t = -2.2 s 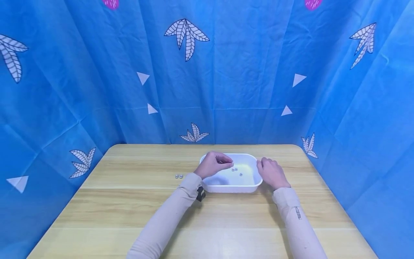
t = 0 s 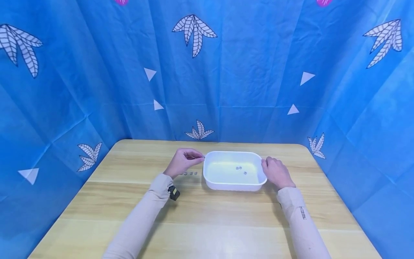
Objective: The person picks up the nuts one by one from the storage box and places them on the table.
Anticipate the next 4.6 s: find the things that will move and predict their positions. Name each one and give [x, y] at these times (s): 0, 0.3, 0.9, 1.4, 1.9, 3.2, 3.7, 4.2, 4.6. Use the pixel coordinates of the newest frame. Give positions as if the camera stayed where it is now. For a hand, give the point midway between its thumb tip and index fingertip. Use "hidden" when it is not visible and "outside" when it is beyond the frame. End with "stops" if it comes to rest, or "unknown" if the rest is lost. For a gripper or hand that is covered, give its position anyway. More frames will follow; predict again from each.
small metal hex nut: [204, 158] [197, 160] [185, 167] [180, 172] [180, 175] stops
left hand: [201, 159] [193, 160] [182, 168] [178, 172] [178, 176] [176, 173] [181, 156] [200, 155] [214, 157]

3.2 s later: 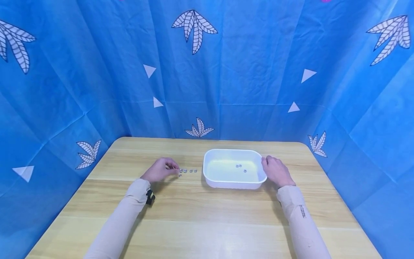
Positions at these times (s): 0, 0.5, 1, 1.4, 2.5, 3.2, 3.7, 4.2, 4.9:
left hand: [176, 171] [181, 155] [200, 154] [214, 156] [232, 162] [237, 165] [238, 166] [239, 169] [238, 174]

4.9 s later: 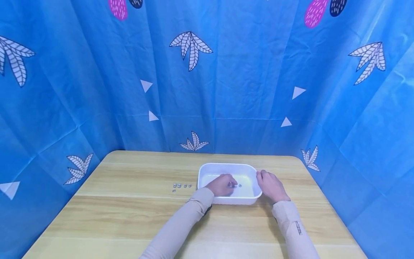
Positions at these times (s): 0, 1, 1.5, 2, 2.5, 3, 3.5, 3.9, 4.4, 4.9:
small metal hex nut: [234, 184] hidden hidden hidden hidden [236, 183] [234, 181] [230, 179] [224, 177] [216, 176]
left hand: [233, 189] [228, 194] [226, 193] [227, 191] [231, 189] [235, 186] [232, 183] [228, 181] [222, 179] [213, 177]

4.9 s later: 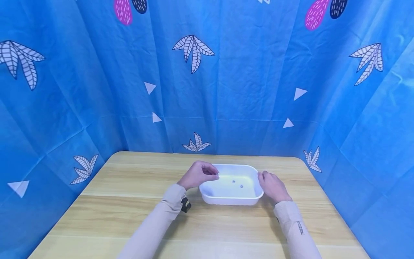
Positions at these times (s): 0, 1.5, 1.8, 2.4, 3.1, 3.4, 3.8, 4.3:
small metal hex nut: [218, 176] [197, 178] [193, 179] [184, 183] [181, 188] [181, 191] stops
left hand: [216, 177] [194, 179] [190, 180] [181, 183] [178, 188] [179, 192] stops

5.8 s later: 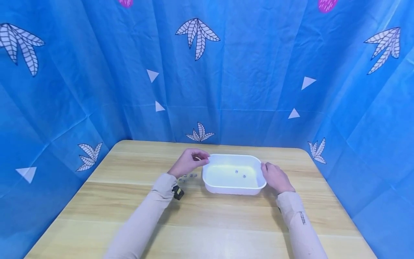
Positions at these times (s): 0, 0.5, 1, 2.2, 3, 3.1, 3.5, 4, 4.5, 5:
left hand: [206, 160] [226, 167] [229, 173] [235, 175] [237, 177] [236, 178] [234, 181] [230, 180] [236, 177] [237, 180]

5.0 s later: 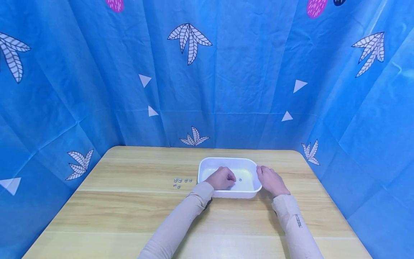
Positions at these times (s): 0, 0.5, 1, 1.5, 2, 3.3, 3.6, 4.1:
small metal hex nut: [234, 181] [233, 181] [234, 181] [234, 182] [235, 180] [231, 174] [228, 171] [217, 169]
left hand: [233, 184] [230, 185] [232, 183] [231, 183] [235, 183] [230, 175] [227, 173] [216, 171]

